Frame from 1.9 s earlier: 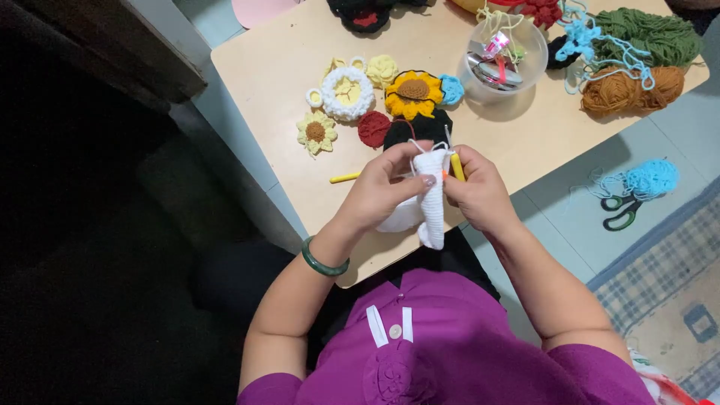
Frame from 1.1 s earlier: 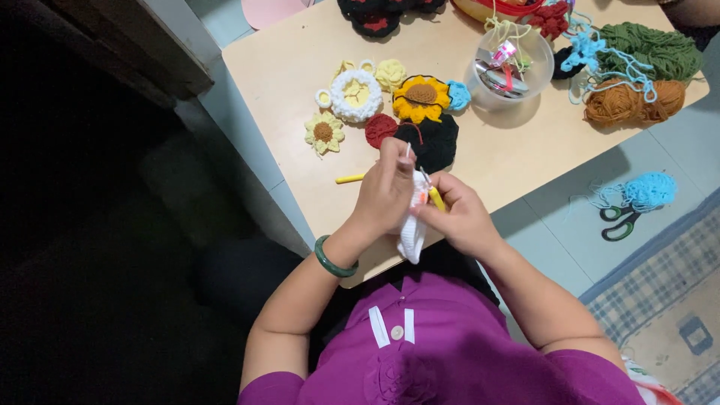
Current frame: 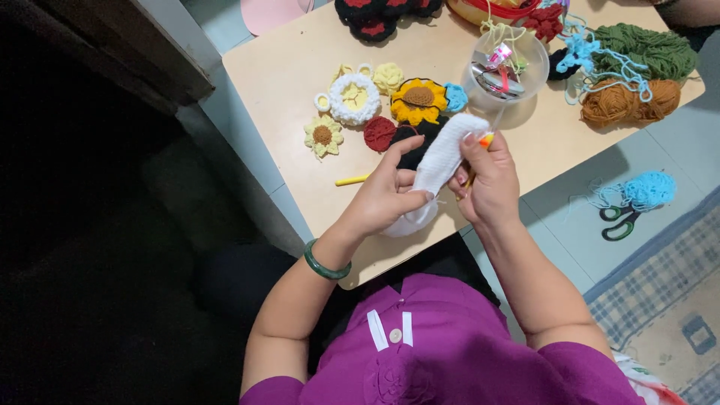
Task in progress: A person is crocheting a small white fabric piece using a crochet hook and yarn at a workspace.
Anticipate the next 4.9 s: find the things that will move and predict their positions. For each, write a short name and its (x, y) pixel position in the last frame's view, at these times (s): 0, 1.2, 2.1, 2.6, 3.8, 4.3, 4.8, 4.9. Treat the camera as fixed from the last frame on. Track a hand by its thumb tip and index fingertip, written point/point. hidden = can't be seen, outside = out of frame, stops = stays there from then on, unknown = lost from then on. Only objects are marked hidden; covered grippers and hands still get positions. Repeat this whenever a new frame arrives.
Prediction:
white crocheted fabric strip: (443, 155) (439, 153) (429, 173) (429, 184) (418, 201) (415, 202) (429, 200) (427, 195)
yellow-handled crochet hook: (487, 141) (494, 123) (466, 128) (471, 131) (444, 153) (440, 162) (449, 144) (451, 143)
left hand: (429, 198)/(422, 142) (419, 183)/(421, 173) (430, 197)/(436, 176) (414, 219)/(440, 185) (410, 192)/(423, 175) (405, 178)/(415, 167) (437, 189)/(437, 175) (440, 183)/(443, 176)
right hand: (464, 133)/(469, 138) (468, 120)/(477, 118) (448, 126)/(445, 129) (444, 139)/(449, 140) (426, 153)/(427, 161) (418, 165)/(423, 166) (430, 142)/(435, 147) (428, 140)/(433, 146)

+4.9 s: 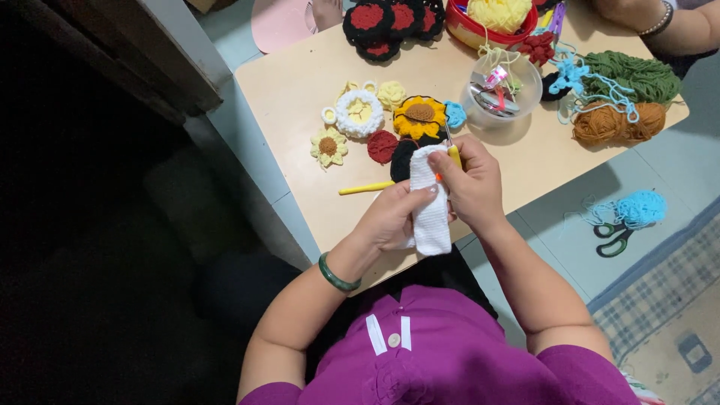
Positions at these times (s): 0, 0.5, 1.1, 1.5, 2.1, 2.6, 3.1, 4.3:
white crocheted fabric strip: (431, 205) (447, 182) (437, 168) (432, 171) (431, 175) (416, 189) (412, 189) (428, 185)
yellow-handled crochet hook: (454, 155) (480, 129) (477, 109) (473, 125) (473, 138) (443, 159) (440, 167) (471, 164)
left hand: (443, 193)/(446, 187) (458, 216)/(460, 206) (425, 227)/(445, 200) (411, 230)/(437, 191) (408, 226)/(429, 184) (432, 196)/(398, 144) (429, 196)/(397, 148) (430, 207)/(397, 162)
right hand: (433, 152)/(438, 158) (457, 128)/(467, 135) (461, 111)/(466, 118) (463, 144)/(462, 128) (461, 155)/(458, 131) (429, 170)/(429, 150) (425, 175)/(426, 153) (452, 169)/(452, 154)

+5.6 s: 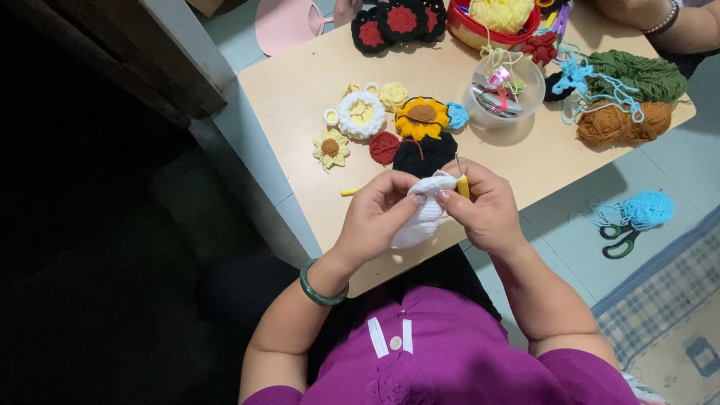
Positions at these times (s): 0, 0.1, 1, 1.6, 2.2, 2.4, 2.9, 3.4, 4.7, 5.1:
white crocheted fabric strip: (425, 209) (426, 211) (439, 208) (461, 192) (438, 177) (452, 185) (465, 187) (466, 192) (470, 195) (448, 196)
yellow-handled crochet hook: (462, 185) (460, 187) (483, 162) (513, 149) (475, 146) (487, 149) (501, 151) (498, 158) (501, 159) (473, 147)
pale yellow crocheted rose: (393, 97) (393, 97) (393, 97) (393, 97) (393, 97) (393, 97) (393, 97) (393, 97) (417, 92) (435, 162)
left hand: (419, 199)/(423, 184) (418, 200)/(417, 185) (435, 207)/(443, 197) (431, 245)/(442, 211) (354, 207)/(370, 169) (314, 160)/(303, 130) (348, 156)/(334, 146) (395, 122)/(399, 113) (420, 103)/(407, 59) (431, 167)/(429, 146)
right hand: (438, 192)/(439, 184) (437, 196)/(438, 185) (460, 168)/(463, 161) (496, 144)/(493, 142) (462, 142)/(460, 144) (472, 145)/(470, 149) (489, 150)/(484, 155) (486, 155)/(483, 160) (486, 155)/(483, 158) (457, 144)/(457, 142)

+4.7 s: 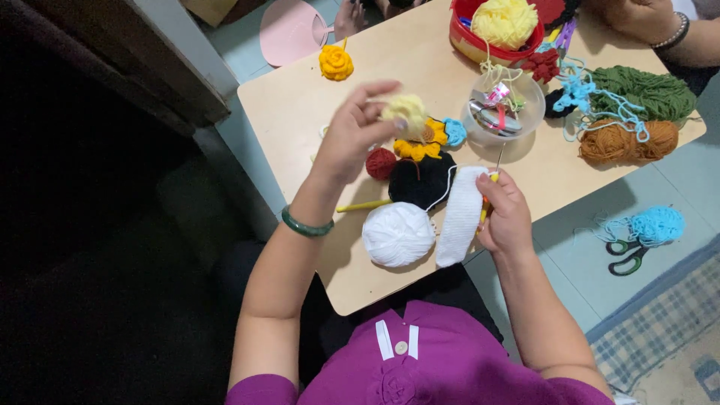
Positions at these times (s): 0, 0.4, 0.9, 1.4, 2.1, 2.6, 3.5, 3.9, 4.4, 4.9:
white crocheted fabric strip: (462, 215) (438, 217) (428, 219) (417, 221) (413, 222) (413, 221) (418, 217) (418, 207) (406, 227) (419, 214)
yellow-handled crochet hook: (494, 179) (463, 168) (450, 169) (427, 178) (429, 176) (428, 176) (429, 170) (438, 169) (425, 204) (441, 188)
pale yellow crocheted rose: (405, 114) (423, 183) (421, 192) (409, 192) (407, 193) (404, 192) (395, 181) (346, 154) (333, 181) (333, 181)
left hand: (407, 126)/(395, 81) (418, 189)/(418, 167) (415, 203)/(401, 159) (417, 205)/(410, 177) (402, 198)/(400, 158) (401, 199)/(397, 155) (406, 200)/(398, 155) (359, 171)/(350, 134) (378, 176)/(399, 164) (415, 224)/(411, 181)
right hand: (479, 175)/(476, 177) (447, 165)/(448, 163) (438, 165)/(435, 164) (417, 186)/(415, 157) (412, 195)/(422, 150) (410, 194)/(420, 150) (411, 185)/(424, 148) (421, 181)/(432, 148) (414, 221)/(421, 170) (421, 197)/(443, 159)

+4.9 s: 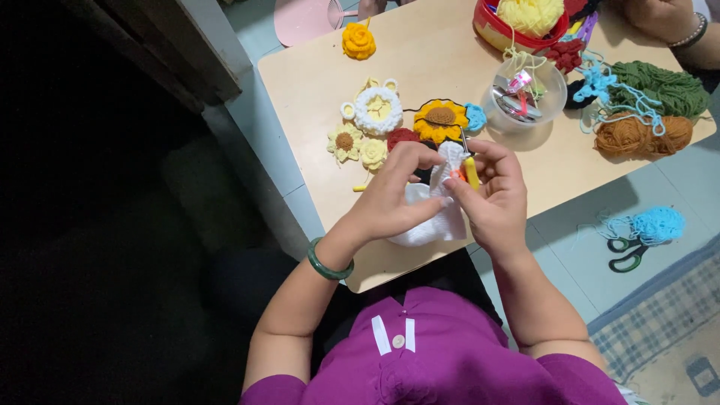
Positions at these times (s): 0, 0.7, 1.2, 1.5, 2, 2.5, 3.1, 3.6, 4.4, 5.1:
white crocheted fabric strip: (448, 195) (440, 184) (451, 180) (458, 178) (445, 222) (449, 245) (454, 209) (453, 201) (448, 246) (432, 246)
yellow-handled crochet hook: (470, 170) (468, 168) (479, 176) (491, 176) (484, 187) (480, 216) (481, 195) (485, 192) (475, 197) (459, 199)
left hand: (444, 204)/(443, 160) (438, 191)/(430, 126) (468, 216)/(448, 145) (471, 212)/(451, 144) (434, 193)/(461, 163) (438, 190)/(456, 183) (413, 190)/(434, 183) (458, 230)/(467, 160) (448, 199)/(467, 152) (437, 198)/(442, 131)
right hand: (450, 178)/(475, 141) (453, 173)/(461, 154) (468, 179)/(480, 162) (473, 177)/(487, 160) (466, 193)/(467, 177) (466, 227)/(457, 217) (471, 199)/(469, 175) (474, 185)/(488, 170) (453, 206)/(469, 177) (464, 206)/(448, 186)

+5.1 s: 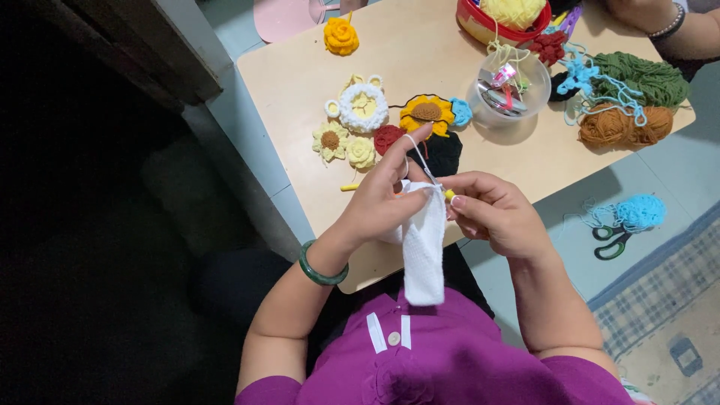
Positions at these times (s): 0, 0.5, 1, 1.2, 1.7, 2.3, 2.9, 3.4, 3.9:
white crocheted fabric strip: (423, 244) (449, 245) (417, 249) (417, 245) (429, 248) (422, 257) (441, 231) (431, 213) (427, 217)
left hand: (427, 195)/(430, 127) (425, 193)/(421, 122) (422, 185)/(424, 124) (419, 187)/(422, 126) (421, 191)/(421, 125) (426, 197)/(429, 135) (425, 186)/(423, 125) (426, 179)/(399, 122) (425, 184)/(382, 110)
right hand: (454, 202)/(438, 182) (456, 197)/(443, 179) (455, 205)/(440, 183) (452, 207)/(437, 185) (456, 207)/(444, 183) (479, 214)/(445, 198) (466, 208)/(435, 182) (449, 198)/(440, 170) (442, 195)/(436, 173)

